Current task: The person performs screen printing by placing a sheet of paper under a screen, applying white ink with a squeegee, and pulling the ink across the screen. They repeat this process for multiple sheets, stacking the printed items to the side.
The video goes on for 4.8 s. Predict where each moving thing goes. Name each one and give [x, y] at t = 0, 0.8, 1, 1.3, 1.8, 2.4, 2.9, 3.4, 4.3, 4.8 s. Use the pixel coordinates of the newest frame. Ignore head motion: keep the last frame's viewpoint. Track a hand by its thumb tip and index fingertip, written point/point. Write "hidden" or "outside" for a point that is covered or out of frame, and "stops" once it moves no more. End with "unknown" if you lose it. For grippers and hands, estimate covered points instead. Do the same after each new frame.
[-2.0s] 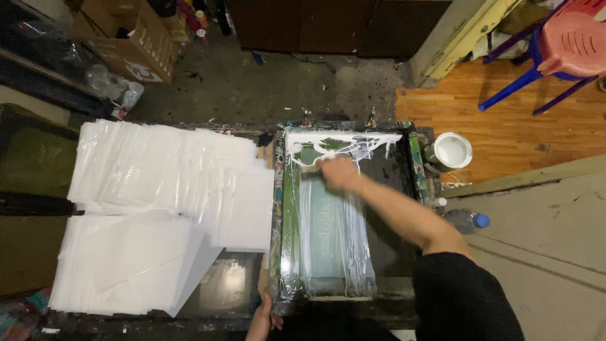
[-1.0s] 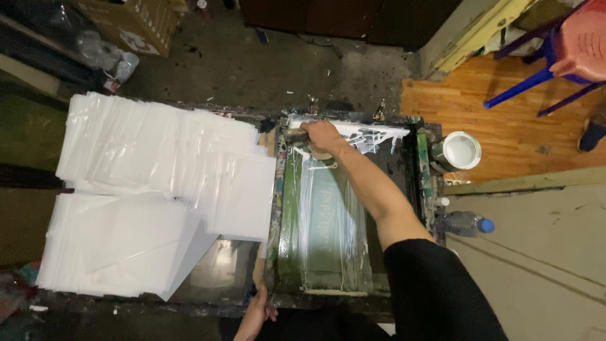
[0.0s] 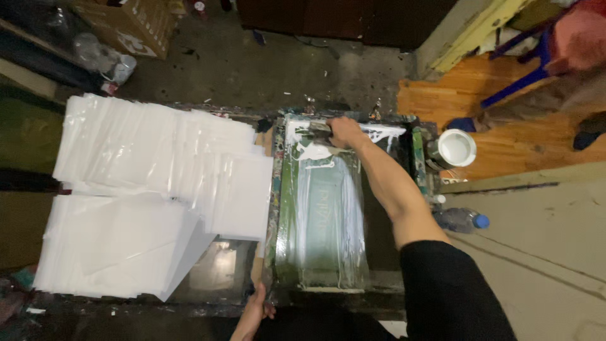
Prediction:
ink-stained squeegee: [325, 133] [326, 232] [327, 265] [323, 202] [319, 183] [314, 260] [324, 168] [333, 265] hidden hidden
hinged screen printing frame: [345, 210] [349, 203] [349, 207] [349, 203] [344, 204] [346, 200] [340, 209] [352, 212] [350, 151] [351, 152]
translucent white sheet: hidden hidden hidden hidden hidden hidden hidden hidden [243, 215] [129, 235]
left hand: [261, 282]/[274, 305] [265, 270]/[279, 290] [269, 272]/[280, 286] [266, 278]/[277, 286] [271, 278]/[272, 281] [272, 270]/[275, 279] [265, 280]/[263, 287] [261, 272]/[270, 275] [226, 232]/[222, 235] [191, 245]/[174, 245]
right hand: [329, 137]/[329, 130] [339, 248]/[335, 223] [339, 276]/[334, 256] [333, 205]/[329, 200] [329, 185]/[327, 181] [323, 267]/[320, 257] [335, 168]/[331, 158] [347, 277]/[346, 259] [422, 143]/[433, 111] unknown

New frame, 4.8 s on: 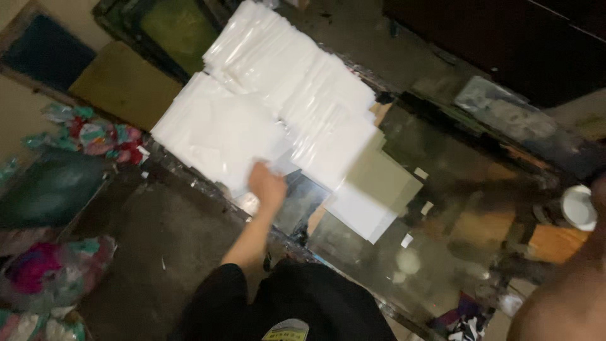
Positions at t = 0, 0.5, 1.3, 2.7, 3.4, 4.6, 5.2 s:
ink-stained squeegee: hidden outside outside [395, 192] [392, 224] [460, 243] outside
hinged screen printing frame: [533, 143] [545, 141] [599, 189] [434, 202] [424, 199] [474, 206] [601, 187]
translucent white sheet: hidden [338, 159] [387, 204] hidden hidden hidden [373, 196]
left hand: [278, 171]/[266, 163] [350, 213]/[354, 199] [395, 241]/[405, 224] [336, 235]/[321, 230] [325, 233]/[315, 235] [320, 202]/[337, 194] [358, 189]/[351, 194]

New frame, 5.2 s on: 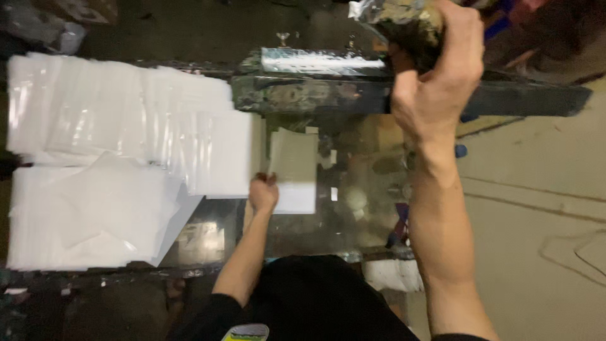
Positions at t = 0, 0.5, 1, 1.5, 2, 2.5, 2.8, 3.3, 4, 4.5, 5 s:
ink-stained squeegee: [403, 24] [410, 13] [409, 17] [398, 19] [401, 27] [338, 179] [312, 197] [310, 192] [332, 213] [423, 50] [435, 6]
hinged screen printing frame: [402, 91] [388, 81] [411, 83] [396, 85] [395, 86] [335, 154] [333, 153] [330, 146] [338, 153] [389, 106] [392, 72]
translucent white sheet: [289, 170] [257, 164] hidden hidden hidden hidden hidden hidden hidden hidden hidden
translucent white sheet: hidden hidden [287, 182] [308, 170] [312, 176] hidden hidden hidden hidden [291, 191] [126, 198]
left hand: [272, 173]/[270, 181] [234, 170]/[237, 178] [295, 202]/[290, 176] [318, 191]/[316, 173] [322, 188]/[317, 169] [282, 246]/[269, 223] [278, 251]/[267, 234] [276, 237]/[263, 227] [251, 225]/[267, 226] [282, 190]/[274, 189] [194, 190]/[171, 184]
right hand: [406, 48]/[429, 8] [403, 34]/outside [408, 54]/outside [399, 53]/outside [396, 43]/[424, 4] [344, 191]/[349, 170] [326, 203]/[317, 193] [318, 198]/[311, 187] [344, 221]/[341, 202] [412, 60]/[432, 44] [419, 30]/[441, 7]

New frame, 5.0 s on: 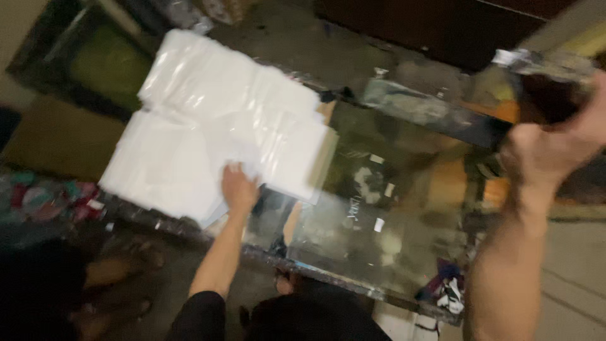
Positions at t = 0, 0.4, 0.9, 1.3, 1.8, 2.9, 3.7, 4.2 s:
ink-stained squeegee: [551, 78] [543, 68] [552, 66] [446, 194] [390, 125] [379, 149] [497, 142] [539, 80]
hinged screen printing frame: [488, 125] [524, 125] [524, 125] [461, 161] [391, 197] [385, 195] [472, 172] [509, 121]
translucent white sheet: [232, 156] [260, 141] [260, 141] [260, 141] [260, 141] hidden hidden hidden
left hand: [258, 177]/[242, 166] [365, 228]/[364, 203] [370, 226]/[368, 205] [343, 232]/[334, 204] [316, 265]/[307, 242] [311, 254]/[294, 252] [332, 191]/[324, 186] [329, 212]/[315, 206]
right hand: [527, 95]/[558, 79] [537, 88]/[575, 62] [542, 95]/[580, 63] [456, 200]/[462, 195] [396, 138]/[397, 124] [383, 161]/[389, 145] [488, 166]/[517, 148] [542, 104]/[572, 88]

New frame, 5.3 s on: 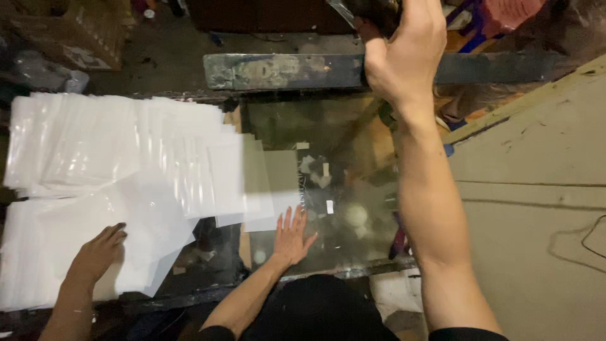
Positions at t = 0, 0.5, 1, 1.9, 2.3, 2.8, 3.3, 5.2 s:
ink-stained squeegee: [374, 12] [382, 14] [377, 22] [300, 194] [299, 183] [297, 159] [349, 159] hidden
hinged screen printing frame: [377, 70] [379, 69] [373, 72] [323, 171] [321, 169] [323, 176] [333, 144] hidden
translucent white sheet: [271, 190] [299, 189] [299, 188] hidden hidden hidden [197, 224] [197, 224]
left hand: [317, 234]/[306, 210] [308, 213]/[300, 193] [315, 211]/[304, 191] [280, 269]/[264, 254] [279, 272]/[260, 255] [280, 271]/[259, 265] [276, 211]/[270, 200] [262, 223]/[250, 205]
right hand: [375, 30]/[393, 6] [386, 37]/[399, 11] [383, 37]/[401, 25] [315, 197]/[302, 186] [313, 189]/[304, 176] [308, 168]/[300, 158] [348, 189]/[363, 148] unknown

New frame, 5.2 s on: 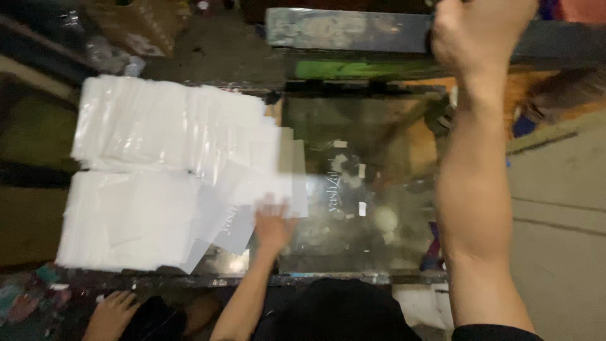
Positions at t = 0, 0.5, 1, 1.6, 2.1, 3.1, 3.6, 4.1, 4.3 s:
ink-stained squeegee: hidden [441, 5] [372, 157] [338, 231] [331, 178] [403, 160] [465, 22] [452, 23] [439, 23]
hinged screen printing frame: hidden [436, 50] [385, 130] [360, 170] [359, 169] [392, 143] [441, 83] [443, 79] [436, 78]
translucent white sheet: [282, 178] [331, 185] [332, 186] hidden hidden [336, 213] [296, 187] [217, 187] [217, 187]
translucent white sheet: hidden hidden hidden hidden hidden hidden hidden [301, 182] [331, 194]
left hand: [293, 217]/[283, 198] [352, 229]/[351, 208] [341, 221]/[334, 203] [310, 263]/[290, 252] [306, 265]/[288, 251] [312, 210]/[306, 192] [269, 202]/[266, 209] [321, 226]/[315, 202] [352, 239]/[347, 215]

